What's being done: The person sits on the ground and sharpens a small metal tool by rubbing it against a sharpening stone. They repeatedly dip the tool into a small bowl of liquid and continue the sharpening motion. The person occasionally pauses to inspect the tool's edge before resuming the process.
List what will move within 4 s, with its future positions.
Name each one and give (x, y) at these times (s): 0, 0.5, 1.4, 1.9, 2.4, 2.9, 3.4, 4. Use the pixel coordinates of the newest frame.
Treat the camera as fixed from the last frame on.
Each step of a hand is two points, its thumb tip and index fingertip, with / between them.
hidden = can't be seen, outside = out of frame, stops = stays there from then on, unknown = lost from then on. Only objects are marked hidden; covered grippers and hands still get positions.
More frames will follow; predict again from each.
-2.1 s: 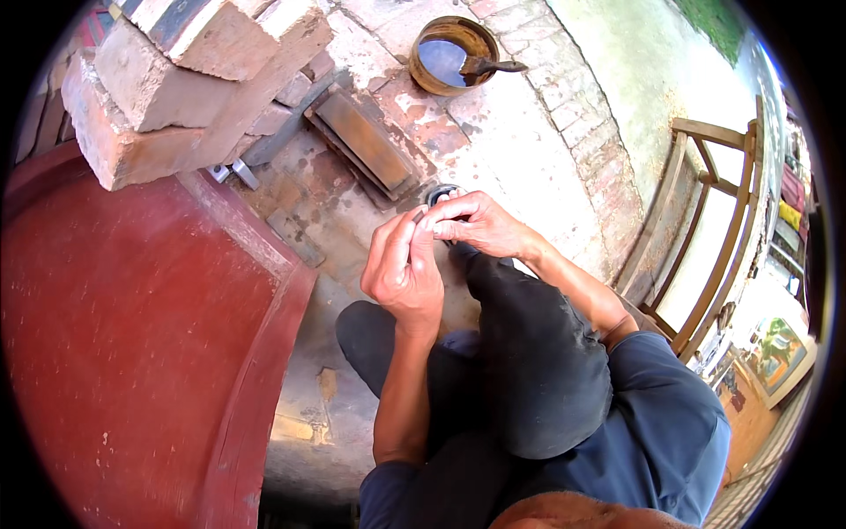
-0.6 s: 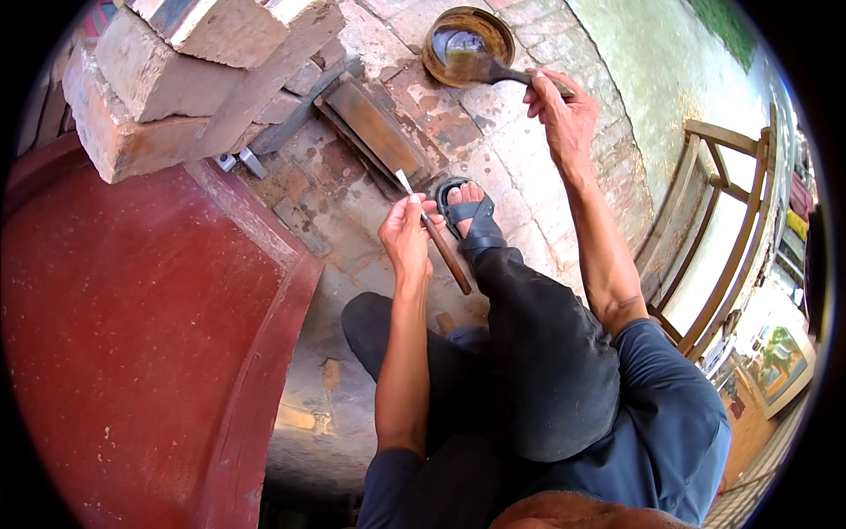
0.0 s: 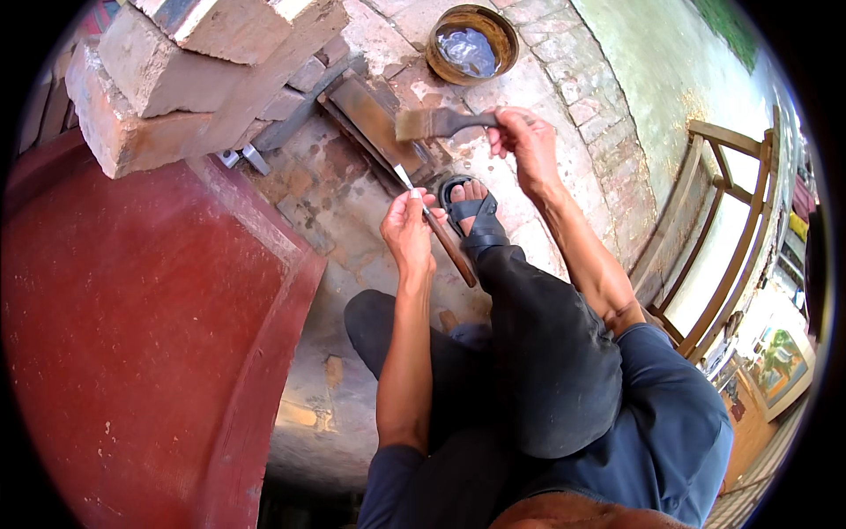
small chisel with wooden handle: (438, 229) (433, 203) (485, 189) (486, 193) (470, 174) (491, 195) (467, 177) (475, 180)
dark-handled paintbrush: (456, 122) (504, 58) stops
left hand: (413, 191)/(423, 190) (392, 183)/(400, 181) (451, 206)/(442, 188) (462, 210)/(446, 188) (447, 196)/(432, 175) (469, 215)/(453, 192) (574, 385)/(552, 383) (529, 469)/(524, 457)
right hand: (499, 113)/(487, 117) (528, 67)/(552, 59) (469, 198)/(443, 169) (470, 200)/(442, 167) (453, 184)/(422, 152) (473, 197)/(443, 162) (452, 185)/(415, 157) (456, 184)/(420, 156)

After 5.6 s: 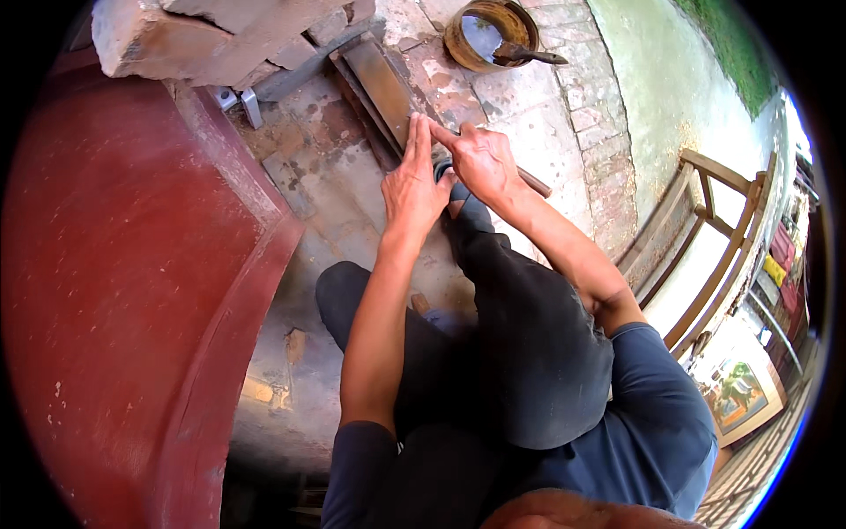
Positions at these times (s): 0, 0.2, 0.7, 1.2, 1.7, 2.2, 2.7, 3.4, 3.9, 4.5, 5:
small chisel with wooden handle: (481, 155) (488, 159) (489, 173) (483, 170) (483, 174) (480, 172) (479, 171) (483, 175) (477, 169) (458, 157) (461, 154)
left hand: (454, 182)/(420, 119) (453, 177)/(425, 119) (457, 193)/(429, 132) (453, 192)/(421, 132) (450, 192)/(420, 134) (449, 190)/(417, 132) (445, 187)/(418, 132) (450, 195)/(423, 137) (443, 185)/(414, 128) (444, 194)/(431, 143) (436, 185)/(423, 131)
right hand: (457, 160)/(432, 120) (463, 159)/(435, 121) (463, 174)/(439, 132) (455, 175)/(433, 134) (456, 175)/(430, 135) (452, 173)/(427, 133) (453, 175)/(427, 136) (459, 176)/(433, 137) (451, 173)/(426, 134) (450, 157)/(441, 162) (452, 148)/(441, 130)

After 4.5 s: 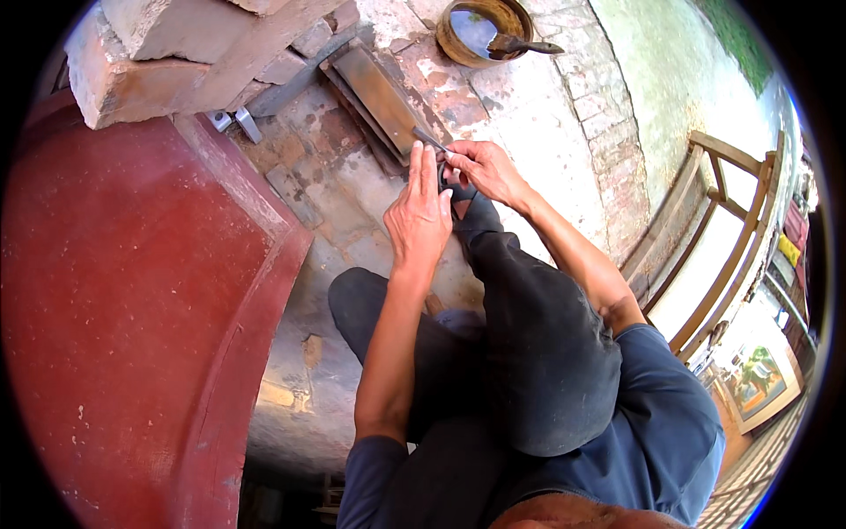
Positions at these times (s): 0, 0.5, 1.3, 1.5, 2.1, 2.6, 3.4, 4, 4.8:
small chisel with wooden handle: (457, 156) (460, 153) (465, 154) (481, 167) (483, 176) (467, 151) (584, 211) (523, 497) (481, 481)
left hand: (446, 196)/(427, 146) (438, 187)/(419, 134) (447, 183)/(412, 128) (460, 195)/(428, 136) (462, 205)/(431, 145) (445, 173)/(408, 117) (401, 268)/(390, 244) (521, 479)/(491, 456) (468, 451)/(463, 433)
right hand: (449, 157)/(440, 163) (450, 148)/(437, 131) (447, 159)/(423, 134) (460, 168)/(438, 141) (463, 173)/(438, 145) (446, 149)/(421, 123) (572, 176)/(565, 167) outside/(531, 525) (512, 516)/(506, 514)

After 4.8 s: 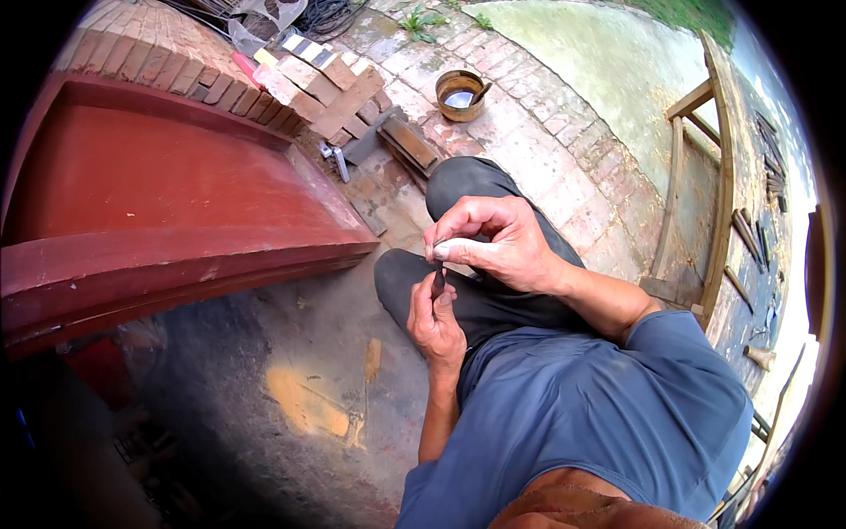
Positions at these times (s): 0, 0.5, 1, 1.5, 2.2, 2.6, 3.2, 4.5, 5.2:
small chisel with wooden handle: (439, 278) (451, 279) stops
left hand: (443, 287)/(439, 269) (454, 297)/(449, 280) (459, 295)/(453, 279) (460, 293)/(455, 277) (461, 294)/(456, 278) (453, 291)/(448, 274) (457, 288)/(452, 273) (455, 294)/(450, 277) (457, 295)/(451, 279)
right hand: (441, 251)/(434, 246) (453, 232)/(454, 243) (459, 247)/(445, 243) (465, 246)/(451, 238) (457, 250)/(447, 244) (460, 259)/(452, 251) (460, 253)/(454, 249) (463, 206)/(439, 225) (454, 233)/(440, 232)

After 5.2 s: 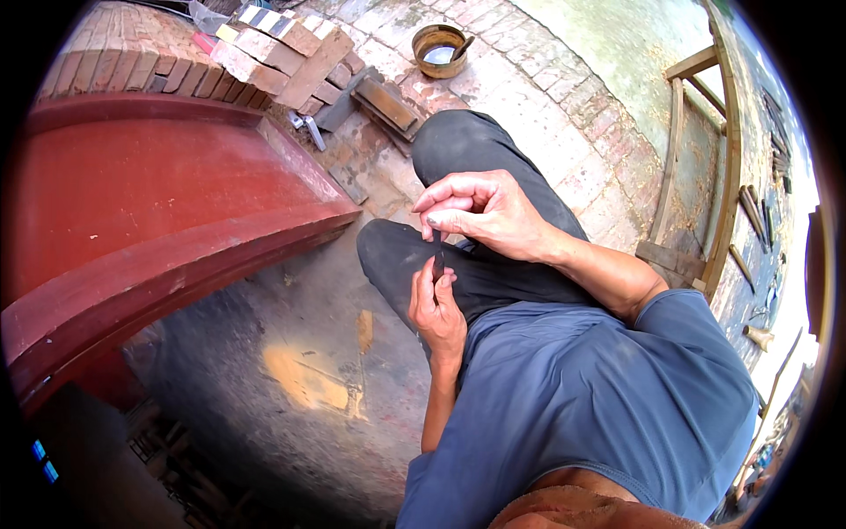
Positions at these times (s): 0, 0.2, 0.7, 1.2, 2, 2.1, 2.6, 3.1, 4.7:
small chisel with wooden handle: (438, 262) (439, 262) (435, 261) (430, 256) (423, 257) (422, 257) (411, 236) (501, 9) (463, 137)
left hand: (444, 273)/(436, 256) (444, 273)/(437, 255) (440, 272)/(433, 253) (437, 270)/(429, 249) (430, 268)/(421, 251) (429, 268)/(420, 250) (425, 257)/(429, 238) (404, 187)/(390, 169) (449, 152)/(432, 137)
right hand: (433, 214)/(418, 211) (433, 210)/(418, 214) (438, 199)/(415, 218) (431, 218)/(410, 225) (428, 237)/(409, 237) (428, 237)/(408, 237) (427, 247)/(408, 238) outside (447, 139)/(425, 125)

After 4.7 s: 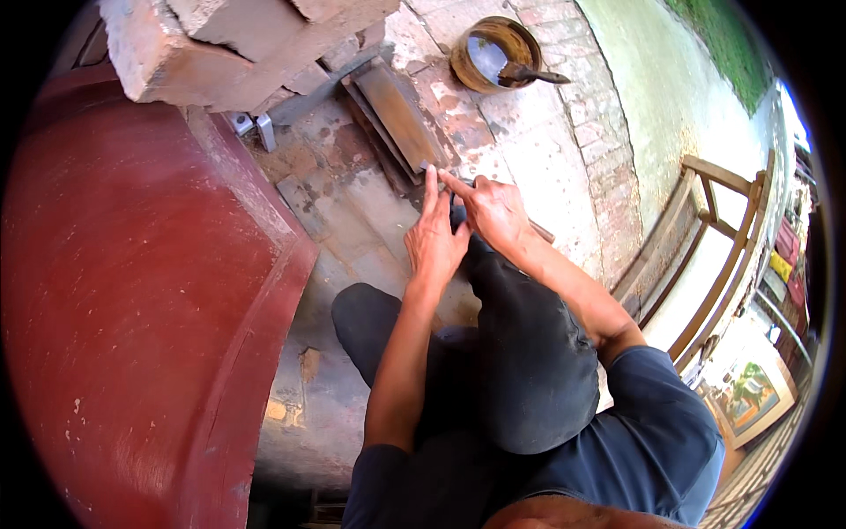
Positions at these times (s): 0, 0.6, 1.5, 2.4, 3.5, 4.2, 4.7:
small chisel with wooden handle: (489, 202) (492, 201) (475, 184) (487, 179) (487, 185) stops
left hand: (463, 214)/(442, 180) (458, 212)/(440, 178) (446, 204)/(433, 179) (455, 198)/(444, 177) (455, 204)/(446, 184) (443, 212)/(437, 192) (445, 208)/(437, 188)
right hand: (465, 195)/(440, 163) (463, 193)/(436, 162) (449, 188)/(426, 157) (459, 183)/(437, 144) (460, 187)/(439, 151) (451, 192)/(428, 157) (452, 186)/(429, 154)

